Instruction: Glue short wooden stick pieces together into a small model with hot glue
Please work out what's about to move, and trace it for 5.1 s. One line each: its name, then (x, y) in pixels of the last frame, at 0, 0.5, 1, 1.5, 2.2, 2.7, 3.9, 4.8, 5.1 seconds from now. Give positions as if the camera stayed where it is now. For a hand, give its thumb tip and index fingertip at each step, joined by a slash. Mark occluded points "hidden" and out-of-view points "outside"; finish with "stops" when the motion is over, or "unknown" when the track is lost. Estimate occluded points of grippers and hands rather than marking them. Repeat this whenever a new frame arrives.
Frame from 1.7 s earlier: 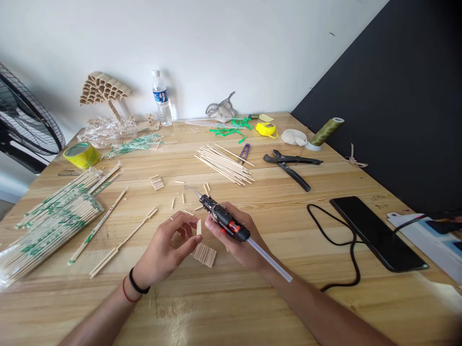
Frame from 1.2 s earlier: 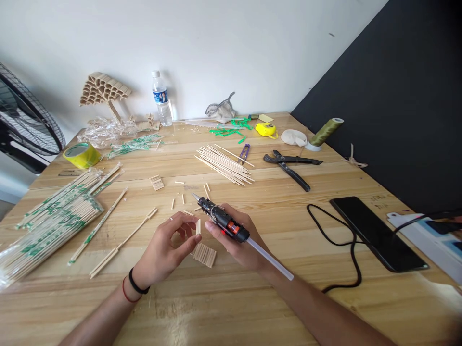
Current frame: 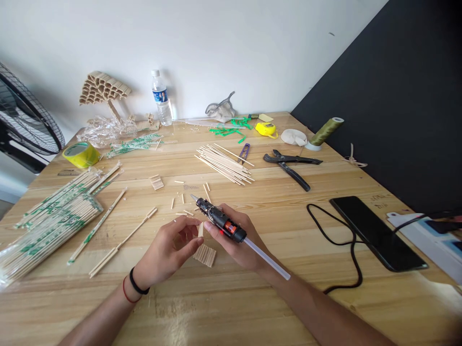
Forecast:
black hot glue gun: (222, 220) (219, 223) (217, 224) stops
left hand: (203, 237)/(204, 229) (205, 241)/(206, 234) (205, 243)/(206, 236) (204, 243)/(205, 238) (204, 245)/(201, 244) (204, 245)/(200, 245) (204, 242)/(206, 233) (204, 244)/(205, 239) (204, 245)/(201, 244)
right hand: (206, 224)/(221, 230) (205, 226)/(221, 232) (205, 228)/(218, 234) (205, 228)/(215, 233) (203, 232)/(213, 235) (204, 233)/(214, 235) (206, 226)/(215, 230) stops

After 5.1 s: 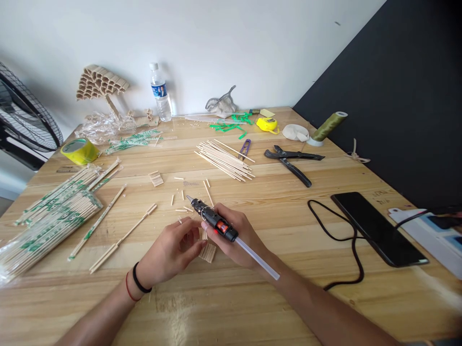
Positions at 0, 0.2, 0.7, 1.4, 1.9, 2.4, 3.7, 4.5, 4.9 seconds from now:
black hot glue gun: (215, 220) (213, 221) (210, 224) (208, 226) (214, 222) stops

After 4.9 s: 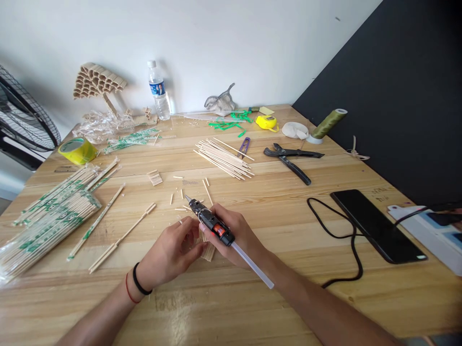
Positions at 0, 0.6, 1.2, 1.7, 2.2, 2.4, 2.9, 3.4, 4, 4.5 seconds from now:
black hot glue gun: (212, 222) (211, 222) (207, 223) (207, 224) (205, 226) (205, 226) (204, 227) (218, 213) (221, 211) (228, 207)
small narrow panel of glued sticks: (203, 235) hidden hidden hidden hidden hidden hidden (207, 236) (199, 226) (196, 229)
left hand: (205, 242)/(205, 233) (204, 243)/(204, 235) (203, 244)/(201, 239) (202, 244)/(200, 241) (201, 244)/(200, 242) (201, 244)/(200, 242) (200, 245)/(199, 244) (206, 244)/(204, 238) (197, 235)/(197, 221) (195, 235)/(193, 220)
right hand: (205, 228)/(210, 227) (206, 230)/(209, 228) (203, 232)/(206, 230) (204, 233)/(205, 230) (204, 235)/(204, 233) (205, 238)/(204, 234) (204, 238)/(203, 234) (207, 220)/(218, 222) (209, 217)/(218, 218) (212, 210)/(221, 213)

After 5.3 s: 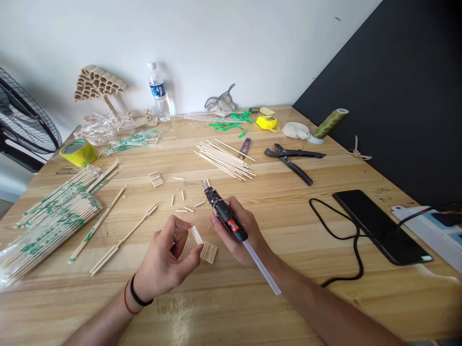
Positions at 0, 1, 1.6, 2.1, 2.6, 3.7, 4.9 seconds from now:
black hot glue gun: (227, 215) (225, 217) (223, 218) (232, 205) (244, 197) (236, 203) (229, 209)
small narrow panel of glued sticks: (196, 235) (204, 240) (199, 226) (208, 211) (213, 202) (207, 209) (201, 218)
wider model piece of glued sticks: (208, 252) (208, 252) (208, 252) (208, 252) (196, 228) (189, 221) (195, 217)
left hand: (200, 243)/(191, 233) (206, 249)/(198, 242) (198, 233)/(197, 221) (211, 252)/(210, 220) (203, 238)/(199, 226) (190, 223)/(184, 207) (192, 228)/(192, 212)
right hand: (213, 219)/(223, 220) (208, 224)/(220, 223) (201, 232)/(200, 216) (209, 214)/(212, 202) (216, 205)/(221, 197) (210, 213)/(213, 202) (202, 227)/(206, 211)

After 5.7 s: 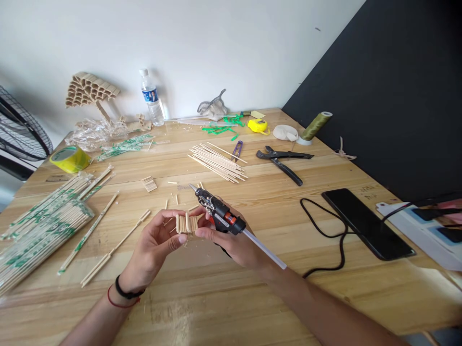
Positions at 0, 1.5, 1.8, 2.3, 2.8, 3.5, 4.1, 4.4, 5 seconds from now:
black hot glue gun: (220, 212) (220, 214) (219, 215) (221, 215) (222, 210) (221, 206) (211, 211) (207, 216) (212, 212)
small narrow panel of glued sticks: (194, 224) (193, 225) (193, 226) (194, 227) (194, 222) (199, 216) (196, 222) (194, 227) (195, 222)
wider model piece of glued sticks: (184, 224) (182, 226) (182, 226) (183, 227) (180, 222) (145, 198) stops
left hand: (187, 233)/(186, 215) (187, 236)/(186, 218) (187, 236)/(186, 218) (188, 236)/(187, 218) (182, 230)/(180, 215) (149, 202)/(145, 193) (173, 218)/(176, 214) (175, 220)/(179, 221) (186, 230)/(187, 216)
right hand: (195, 230)/(198, 214) (195, 233)/(195, 218) (195, 233)/(196, 216) (195, 234)/(197, 217) (197, 227)/(198, 213) (202, 220)/(205, 209) (197, 229)/(201, 219) (195, 232)/(201, 224) (198, 226)/(198, 216)

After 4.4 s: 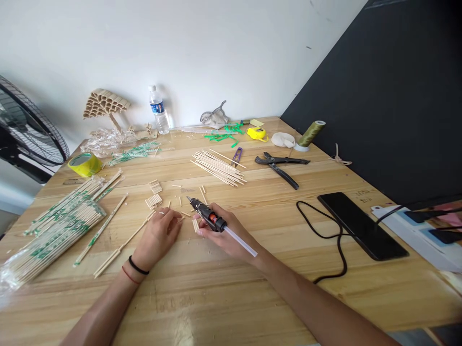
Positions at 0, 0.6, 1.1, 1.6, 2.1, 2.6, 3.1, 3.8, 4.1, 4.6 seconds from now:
black hot glue gun: (208, 215) (213, 211) (212, 212) (213, 213) (218, 215) (223, 224) stops
small narrow panel of glued sticks: (196, 225) (197, 220) (194, 224) (189, 223) (181, 220) stops
left hand: (180, 220)/(183, 220) (190, 227)/(190, 216) (193, 230)/(193, 222) (191, 230)/(188, 222) (187, 226)/(181, 221) (182, 230)/(179, 218) stops
right hand: (197, 229)/(203, 222) (200, 224)/(200, 215) (195, 229)/(202, 218) (197, 222)/(201, 218) (203, 225)/(211, 229) (205, 233)/(211, 238) (208, 237)/(209, 232) (200, 233)/(207, 242) unknown

